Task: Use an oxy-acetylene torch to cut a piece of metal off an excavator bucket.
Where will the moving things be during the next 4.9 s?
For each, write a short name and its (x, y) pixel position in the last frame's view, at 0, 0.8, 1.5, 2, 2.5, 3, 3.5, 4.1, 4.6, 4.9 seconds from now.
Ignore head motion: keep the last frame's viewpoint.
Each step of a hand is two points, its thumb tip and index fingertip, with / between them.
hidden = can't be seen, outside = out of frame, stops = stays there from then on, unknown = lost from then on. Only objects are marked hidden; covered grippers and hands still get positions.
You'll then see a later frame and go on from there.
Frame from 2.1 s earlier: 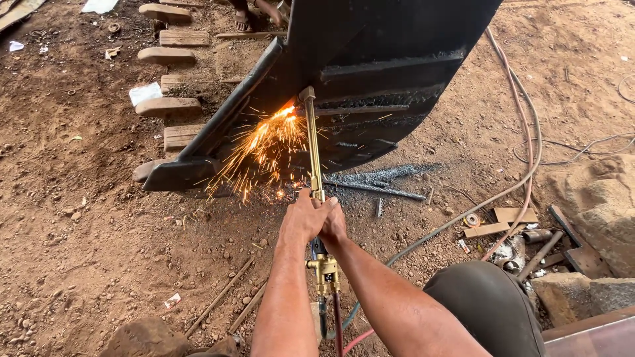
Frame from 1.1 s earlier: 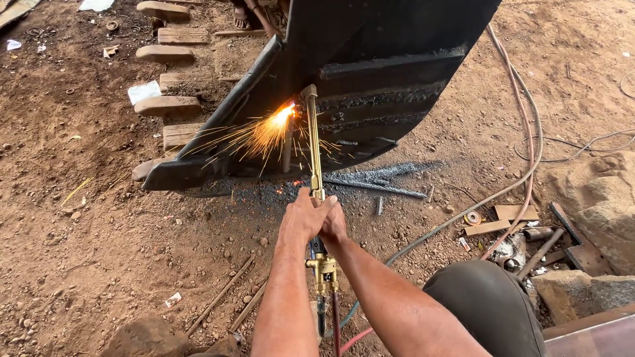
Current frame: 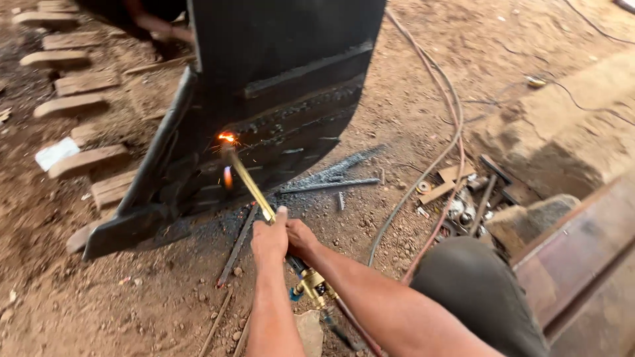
brass oxy-acetylene cutting torch: (272, 218) (262, 204) (260, 157) (226, 156) (240, 157) (246, 158) (233, 147) (586, 162) (518, 119) (533, 131)
left hand: (285, 209)/(266, 225) (276, 197)/(274, 216) (278, 155)/(262, 172) (242, 152)/(232, 174) (258, 155)/(247, 175) (264, 149)/(251, 166) (234, 134)/(257, 149) (593, 148)/(585, 174) (524, 106)/(534, 122) (547, 116)/(546, 132)
right hand: (284, 231)/(285, 218) (335, 160)/(332, 151) (352, 144)/(354, 148) (289, 172)/(289, 180) (258, 192)/(254, 197) (268, 200)/(261, 195) (370, 252)/(378, 268) (428, 205)/(431, 218) (496, 233)/(494, 243) (505, 239)/(502, 247)

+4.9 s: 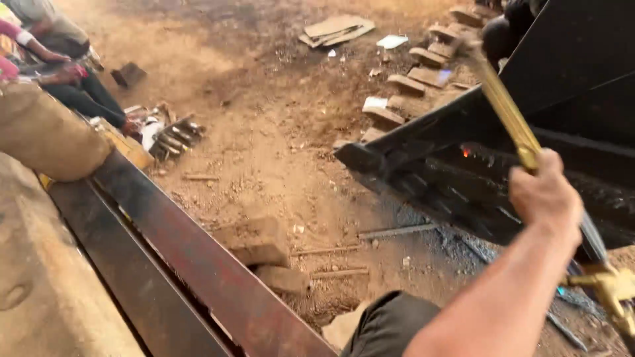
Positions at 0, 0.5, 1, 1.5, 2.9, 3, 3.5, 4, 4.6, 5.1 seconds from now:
brass oxy-acetylene cutting torch: (534, 164) (489, 183) (449, 200) (415, 215) (305, 211) (309, 206) (321, 147) (326, 168) (312, 158) (314, 158)
left hand: (549, 149)/(549, 165) outside/(623, 219) unknown
right hand: (504, 275)/(500, 283) (500, 261)/(493, 265) (452, 225)/(445, 223) (400, 237)/(394, 234) (293, 220)/(290, 226) (298, 216)/(295, 223) (315, 173)/(313, 184) (316, 176)/(317, 182) (303, 182)/(307, 179) (308, 168)/(308, 180)

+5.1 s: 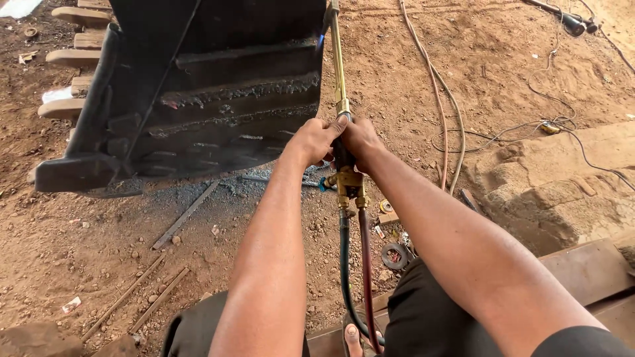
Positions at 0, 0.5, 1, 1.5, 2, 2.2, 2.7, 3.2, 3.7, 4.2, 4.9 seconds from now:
brass oxy-acetylene cutting torch: (343, 112) (341, 115) (336, 113) (335, 117) (335, 119) (334, 119) (340, 118) (368, 102) (396, 93) (391, 93) (351, 102)
left hand: (347, 116)/(334, 140) (351, 122)/(336, 137) (348, 121)/(331, 139) (350, 127)/(334, 137) (351, 126)/(332, 133) (349, 125)/(330, 125) (354, 127)/(338, 134) (324, 159)/(323, 162) (367, 172)/(371, 168) (364, 171)/(368, 171) (358, 102)/(348, 132)
right hand: (335, 121)/(334, 134) (334, 125)/(332, 138) (327, 127)/(324, 137) (321, 130)/(321, 141) (320, 135)/(321, 143) (329, 127)/(322, 140) (331, 129)/(326, 138) (354, 122)/(355, 118) (387, 108)/(375, 108) (381, 110)/(373, 110) (344, 125)/(342, 135)

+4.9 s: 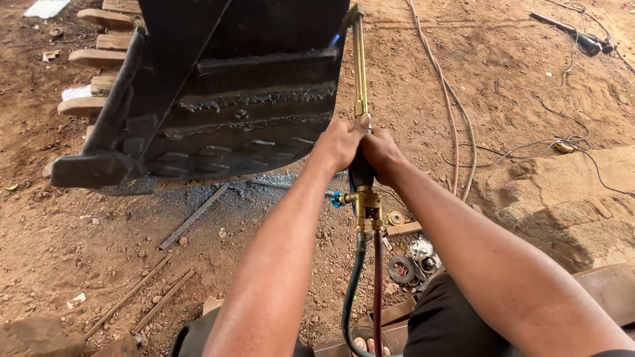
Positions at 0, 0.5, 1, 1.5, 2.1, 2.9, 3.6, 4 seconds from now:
brass oxy-acetylene cutting torch: (362, 115) (359, 119) (360, 121) (359, 123) stops
left hand: (369, 116)/(358, 144) (373, 116)/(358, 142) (373, 124)/(358, 141) (372, 132)/(358, 135) (374, 134)/(357, 138) stops

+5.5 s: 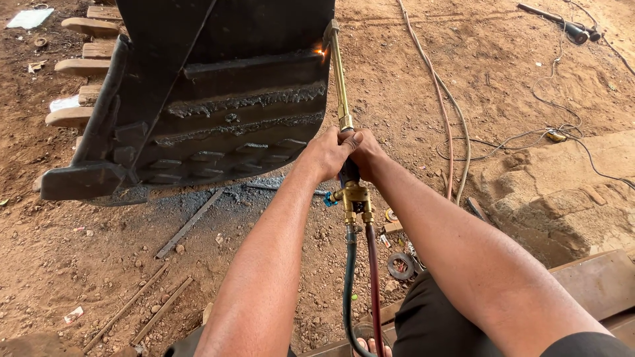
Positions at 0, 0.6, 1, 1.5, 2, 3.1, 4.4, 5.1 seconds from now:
left hand: (360, 134)/(344, 141) (360, 133)/(343, 142) (359, 134)/(343, 144) (359, 136)/(343, 142) (359, 135)/(342, 140) (355, 141)/(340, 140) (349, 149)/(328, 131) (348, 149)/(329, 132)
right hand: (338, 137)/(334, 147) (336, 142)/(332, 148) (335, 141)/(332, 150) (339, 163)/(340, 150) (335, 135)/(332, 147) stops

